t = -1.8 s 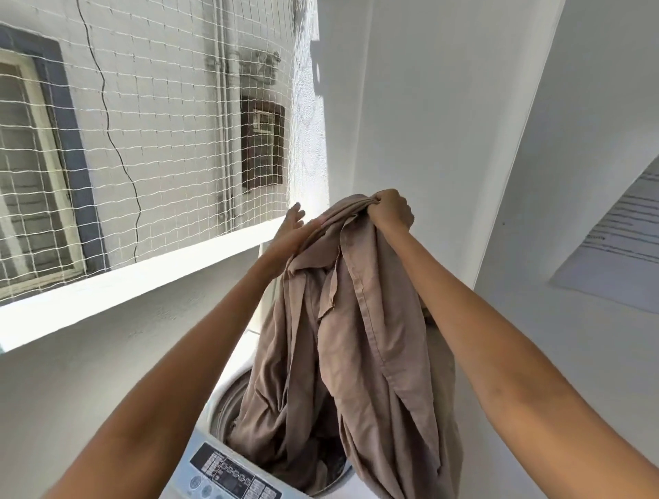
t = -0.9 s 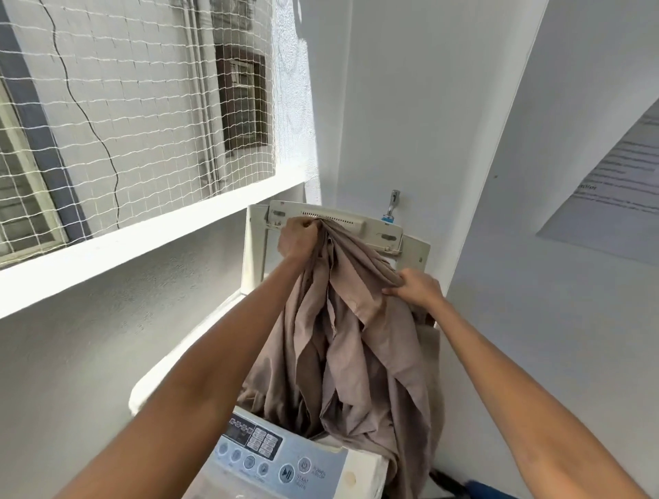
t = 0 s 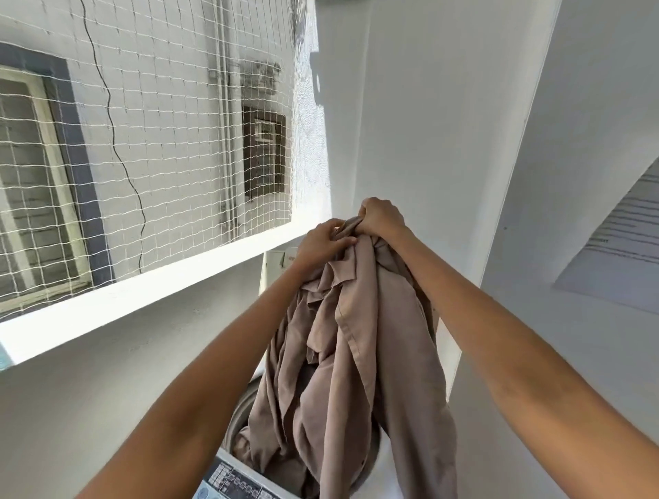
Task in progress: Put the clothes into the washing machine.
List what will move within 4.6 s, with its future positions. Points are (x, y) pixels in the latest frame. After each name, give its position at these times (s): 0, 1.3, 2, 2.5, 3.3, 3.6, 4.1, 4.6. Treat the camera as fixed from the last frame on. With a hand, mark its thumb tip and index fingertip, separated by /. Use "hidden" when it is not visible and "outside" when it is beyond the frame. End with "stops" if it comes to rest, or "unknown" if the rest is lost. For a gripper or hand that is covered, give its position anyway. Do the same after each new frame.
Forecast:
brown cloth sheet: (345, 370) (333, 369) (326, 333) (329, 334) (289, 314) (285, 339) (312, 389) (300, 416)
left hand: (356, 239)/(349, 231) (306, 232)/(309, 232) (301, 211)/(301, 218) (320, 213)/(299, 221) (238, 218)/(230, 212) (261, 252)/(252, 250) (306, 351)/(300, 352) (287, 375)/(260, 384)
right hand: (356, 225)/(361, 218) (365, 333)/(376, 326) (315, 172)/(313, 154) (346, 321)/(365, 296) (311, 174)/(315, 159) (342, 226)/(335, 205) (360, 322)/(357, 299) (347, 386)/(349, 353)

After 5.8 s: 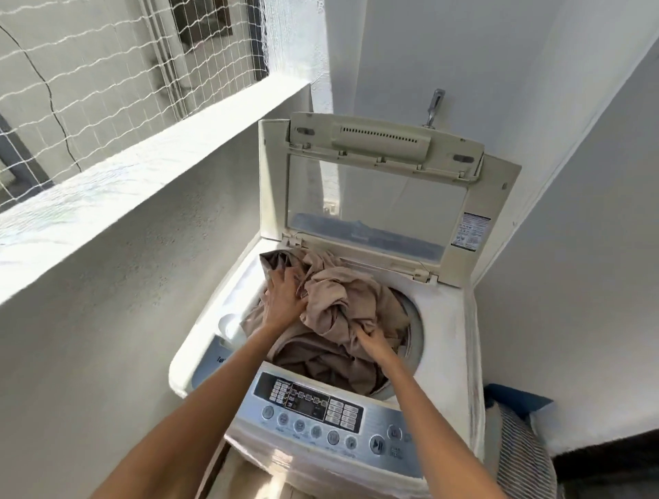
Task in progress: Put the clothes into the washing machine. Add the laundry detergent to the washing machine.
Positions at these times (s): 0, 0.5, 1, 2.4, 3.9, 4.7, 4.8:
brown cloth sheet: (329, 321) (326, 317) (312, 319) (323, 340) (321, 337) (329, 340) (329, 340)
left hand: (318, 288)/(300, 273) (323, 317)/(327, 282) (306, 297)/(302, 288) (305, 357)/(301, 323) (320, 317)/(317, 300) (326, 282)/(325, 282) (332, 264)/(330, 268)
right hand: (351, 324)/(359, 328) (398, 292)/(403, 280) (321, 350)/(336, 324) (322, 368)/(344, 331) (326, 320)/(350, 305) (359, 292)/(363, 292) (367, 277)/(367, 284)

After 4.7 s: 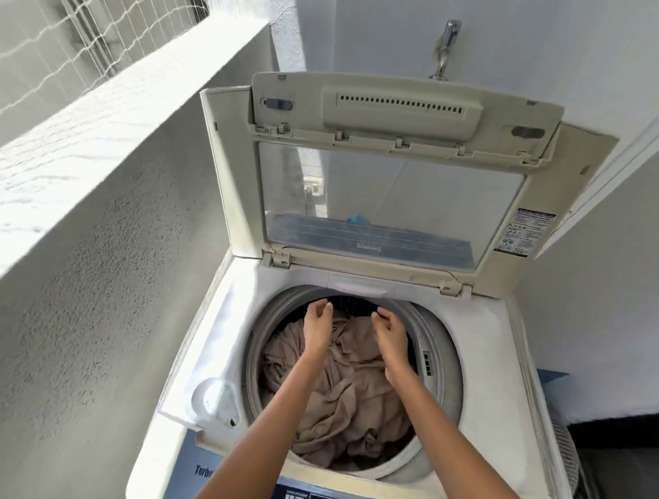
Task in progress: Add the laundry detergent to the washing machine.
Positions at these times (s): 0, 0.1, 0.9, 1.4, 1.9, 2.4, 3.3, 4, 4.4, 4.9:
white detergent drawer: (358, 289) (358, 289) (362, 287) (361, 295) (361, 296) (358, 297) (357, 299) (361, 304) stops
left hand: (328, 305)/(326, 303) (333, 284)/(330, 285) (333, 263)/(326, 280) (333, 279)/(301, 283) (336, 295)/(330, 278) (334, 296)/(324, 273) (320, 319)/(296, 287) unknown
right hand: (372, 315)/(375, 311) (381, 296)/(379, 300) (399, 280)/(382, 283) (394, 289)/(400, 298) (387, 300)/(396, 290) (375, 312)/(393, 295) (367, 321)/(367, 299) unknown

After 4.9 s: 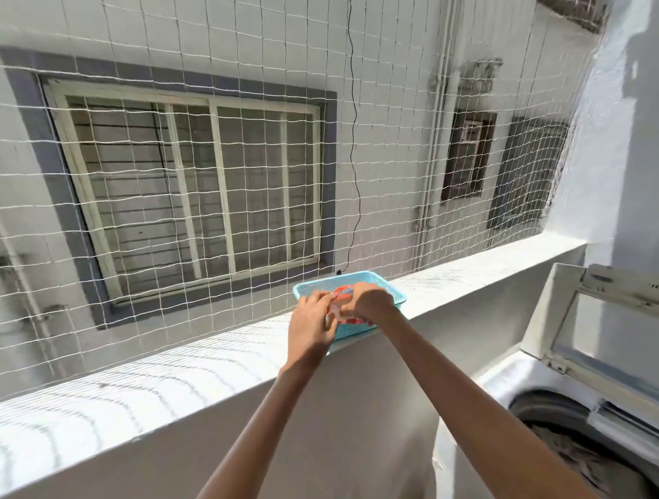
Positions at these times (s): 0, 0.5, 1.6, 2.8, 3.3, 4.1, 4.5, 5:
white plastic spoon: hidden hidden (364, 298) (608, 416) (648, 423) (646, 426) (639, 417) (648, 417)
left hand: (334, 317)/(335, 293) (334, 312)/(337, 286) (313, 320)/(301, 297) (559, 393)/(583, 389) (590, 394)/(612, 399) (599, 392)/(615, 395) stops
right hand: (340, 307)/(353, 295) (344, 316)/(355, 307) (383, 300)/(389, 305) (656, 431)/outside outside outside (652, 427)/(656, 437) outside

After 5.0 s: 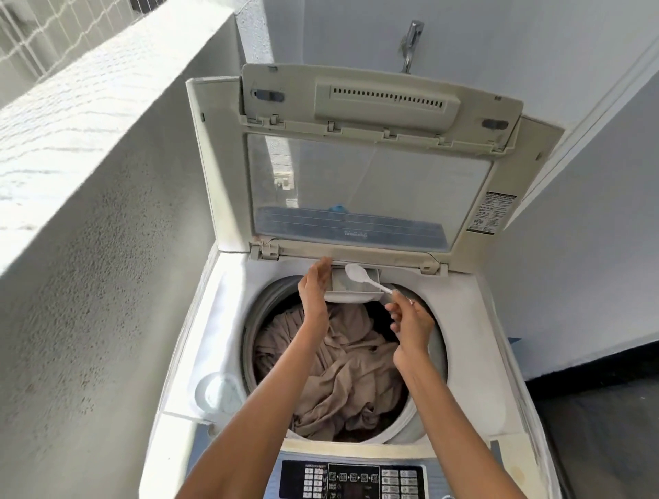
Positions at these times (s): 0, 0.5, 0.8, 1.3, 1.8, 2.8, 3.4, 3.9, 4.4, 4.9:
white plastic spoon: (367, 279) (280, 351) hidden hidden hidden hidden hidden (422, 372) (372, 279) (363, 283)
left hand: (318, 267)/(333, 260) (208, 342)/(234, 320) outside unknown
right hand: (394, 293)/(393, 298) (342, 345)/(336, 375) unknown

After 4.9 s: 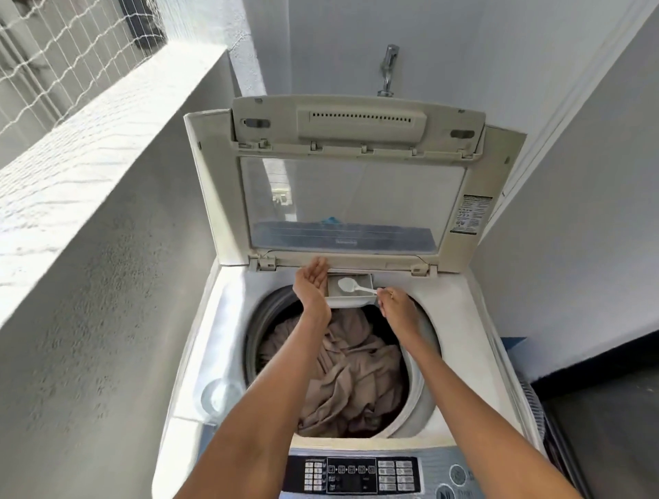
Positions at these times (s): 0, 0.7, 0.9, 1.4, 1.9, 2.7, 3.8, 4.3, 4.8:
white plastic spoon: (356, 287) (346, 286) (320, 275) (133, 476) hidden hidden hidden hidden hidden
left hand: (308, 272)/(322, 260) (297, 279)/(309, 271) (290, 277)/(304, 273) (15, 481)/(59, 415) unknown
right hand: (380, 289)/(380, 306) (368, 295)/(372, 308) (354, 279)/(361, 300) (240, 399)/(282, 466) unknown

